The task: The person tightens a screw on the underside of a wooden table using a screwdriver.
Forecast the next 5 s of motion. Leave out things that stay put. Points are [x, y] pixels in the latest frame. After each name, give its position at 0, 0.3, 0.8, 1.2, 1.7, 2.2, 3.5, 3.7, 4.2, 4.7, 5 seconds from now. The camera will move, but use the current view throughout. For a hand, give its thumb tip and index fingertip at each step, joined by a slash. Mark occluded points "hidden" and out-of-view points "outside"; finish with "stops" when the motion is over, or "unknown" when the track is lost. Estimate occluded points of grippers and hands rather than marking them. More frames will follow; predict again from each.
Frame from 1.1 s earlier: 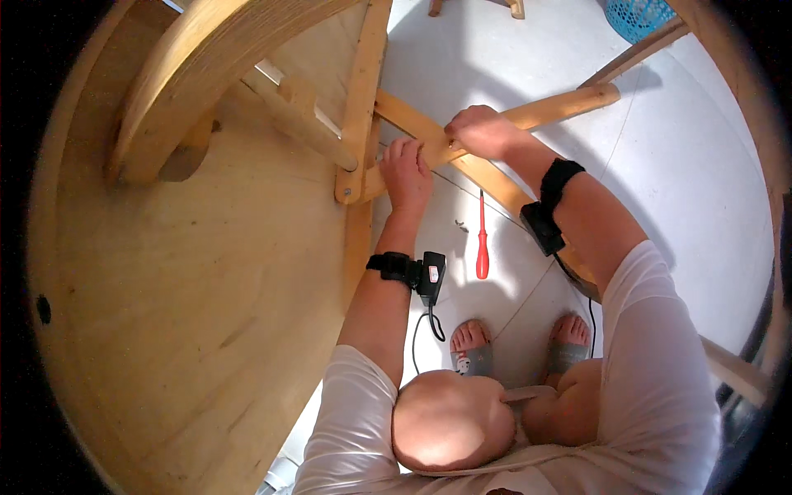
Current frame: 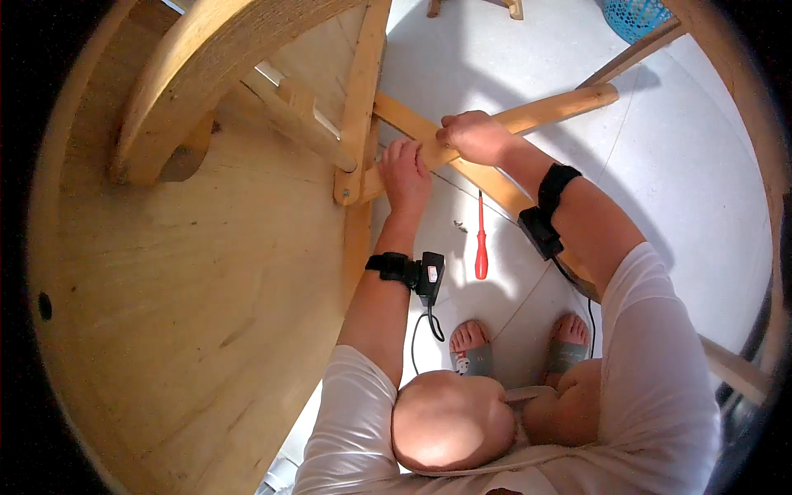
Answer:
small metal hex key: hidden hidden hidden [454, 138] [458, 142] hidden hidden hidden hidden [487, 134] hidden
right hand: [456, 144]/[452, 142] [452, 142]/[446, 137] [445, 137]/[449, 132] [455, 135]/[457, 137] [458, 145]/[454, 141] [463, 146]/[452, 143] [463, 144]/[452, 143] [461, 148]/[455, 143] [452, 145]/[452, 140] [475, 129]/[472, 123] [474, 131]/[470, 129]

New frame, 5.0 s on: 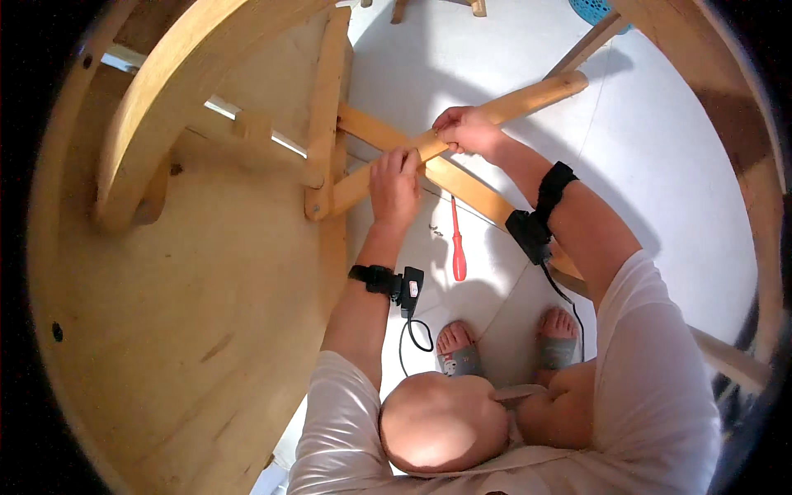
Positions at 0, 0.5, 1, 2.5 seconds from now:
left hand: [413, 175]/[416, 158] [409, 174]/[414, 157] [409, 168]/[412, 153] [426, 235]/[426, 226]
right hand: [437, 135]/[434, 133] [434, 139]/[433, 136] [437, 142]/[434, 140] [444, 208]/[440, 202]

